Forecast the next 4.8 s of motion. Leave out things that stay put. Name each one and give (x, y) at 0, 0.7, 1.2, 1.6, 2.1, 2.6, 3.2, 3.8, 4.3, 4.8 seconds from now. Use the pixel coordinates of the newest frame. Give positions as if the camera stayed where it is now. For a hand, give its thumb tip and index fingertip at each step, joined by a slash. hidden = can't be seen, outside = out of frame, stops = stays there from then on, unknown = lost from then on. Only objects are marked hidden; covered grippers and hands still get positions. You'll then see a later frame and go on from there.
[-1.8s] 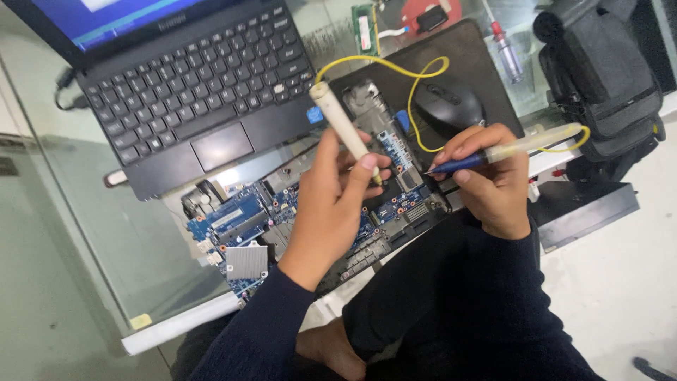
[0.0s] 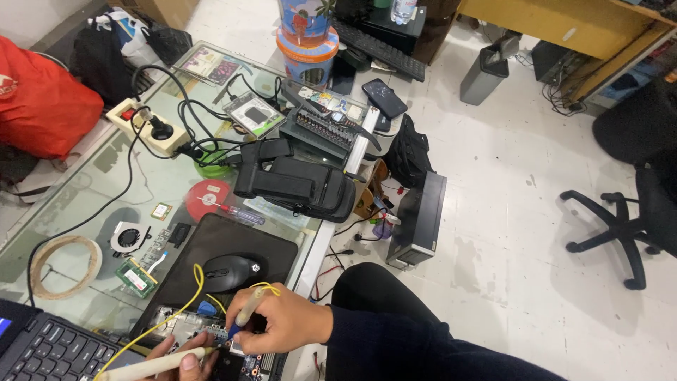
white tube test probe: (154, 366) (141, 365) (151, 358) (155, 357) stops
left hand: (190, 352)/(173, 339) (191, 356)/(149, 344) (183, 359)/(151, 337) (183, 358)/(157, 336) (182, 358)/(160, 335) stops
right hand: (242, 337)/(229, 329) (237, 337)/(230, 326) (231, 338)/(225, 327) (228, 336)/(221, 329) (226, 340)/(220, 333) (225, 341)/(220, 333) (223, 341)/(220, 333) stops

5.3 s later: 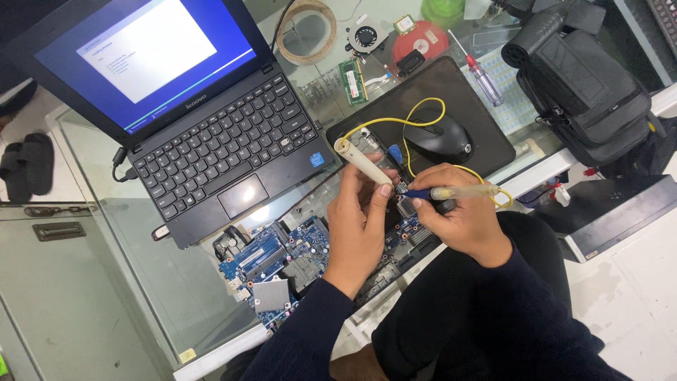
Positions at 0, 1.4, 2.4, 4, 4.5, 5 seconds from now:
white tube test probe: (364, 164) (367, 159) (302, 178) (297, 140) (292, 148) (287, 156)
clear LED probe pen with blue tip: (447, 193) (456, 174) (478, 185) (472, 182) stops
left hand: (383, 184)/(375, 154) (392, 183)/(383, 151) (354, 210)/(321, 164) (330, 171)/(305, 137) unknown
right hand: (410, 194)/(415, 188) (427, 190)/(424, 180) (448, 196)/(449, 198) (449, 193)/(447, 184) (446, 194)/(448, 184) (444, 197)/(444, 187)

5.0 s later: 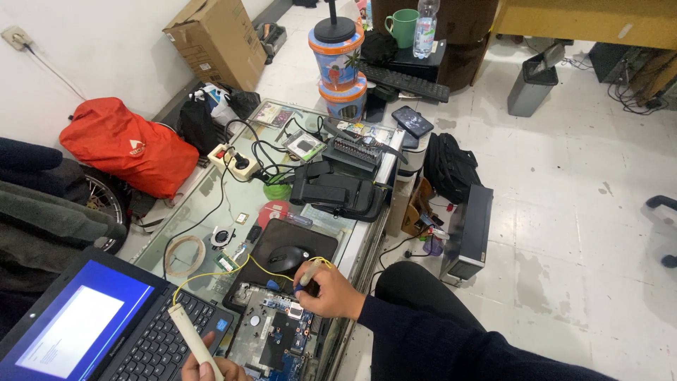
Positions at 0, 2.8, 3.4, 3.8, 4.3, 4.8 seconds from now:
white tube test probe: (195, 341) (190, 340) (183, 353) (156, 362) (169, 356) (209, 337)
clear LED probe pen with blue tip: (307, 276) (307, 276) (306, 275) (307, 270) (256, 291) (289, 300)
left hand: (205, 360)/(214, 333) (222, 334)/(241, 322) (226, 352)/(205, 339) (211, 364)/(177, 357) (207, 361)/(189, 351) (241, 343)/(227, 339)
right hand: (299, 294)/(296, 288) (298, 293)/(296, 289) (299, 292)/(297, 288) (288, 290)/(288, 287) (242, 321)/(243, 312) (271, 327)/(270, 318)

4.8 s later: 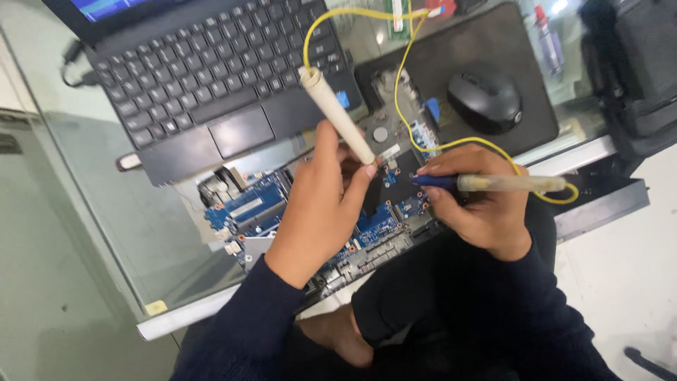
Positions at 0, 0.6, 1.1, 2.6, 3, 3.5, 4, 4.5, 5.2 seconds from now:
white tube test probe: (338, 117) (345, 136) (358, 206) (319, 211) (309, 213) (317, 212) (331, 215) (326, 216) (330, 220)
clear LED probe pen with blue tip: (489, 183) (485, 199) (432, 251) (402, 263) (406, 263) (415, 264) (388, 287) stops
left hand: (374, 166)/(358, 143) (361, 170)/(338, 112) (332, 239)/(346, 221) (306, 259)/(307, 197) (306, 254)/(311, 202) (303, 255)/(311, 202) (274, 302)/(306, 230) (292, 257)/(305, 232) (286, 312)/(308, 233)
right hand: (427, 187)/(431, 172) (441, 199)/(445, 179) (383, 254)/(379, 237) (352, 261)/(360, 245) (356, 263)/(361, 247) (368, 269)/(368, 245) (347, 278)/(345, 261) stops

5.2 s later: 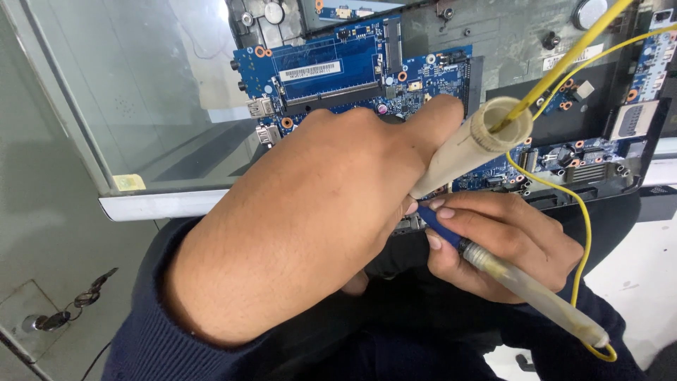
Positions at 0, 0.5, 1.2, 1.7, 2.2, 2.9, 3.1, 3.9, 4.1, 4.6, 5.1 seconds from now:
white tube test probe: (468, 150) (461, 162) (466, 162) (461, 160) (454, 147) (439, 132) stops
clear LED probe pen with blue tip: (506, 274) (504, 275) (507, 276) (503, 272) (533, 282) (485, 267) (483, 266) stops
left hand: (339, 259)/(424, 160) (332, 280)/(426, 160) (332, 261)/(430, 158) (345, 252)/(424, 162) (377, 205)/(419, 154) (319, 290)/(401, 161) (320, 273)/(400, 161) (327, 280)/(413, 152) (327, 283)/(400, 166) (328, 274)/(396, 166) (315, 280)/(394, 167)
right hand: (431, 231)/(446, 211) (428, 236)/(442, 215) (429, 232)/(444, 215) (430, 238)/(445, 215) (448, 245)/(467, 219) (410, 227)/(430, 206) stops

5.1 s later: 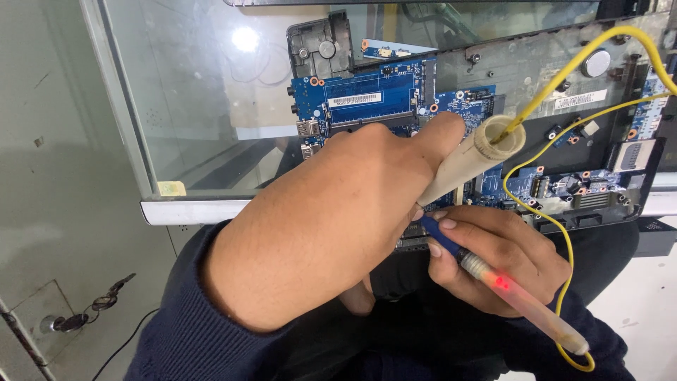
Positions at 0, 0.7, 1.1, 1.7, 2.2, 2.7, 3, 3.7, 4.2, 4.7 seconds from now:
white tube test probe: (468, 163) (470, 163) (471, 164) (471, 164) (471, 165) (476, 167) stops
left hand: (349, 287)/(428, 187) (343, 290)/(428, 188) (344, 284)/(428, 186) (340, 294)/(430, 182) (358, 274)/(435, 184) (361, 265)/(442, 183) (352, 268)/(441, 184) (367, 259)/(446, 180) (359, 258)/(445, 180) (357, 253)/(438, 186)

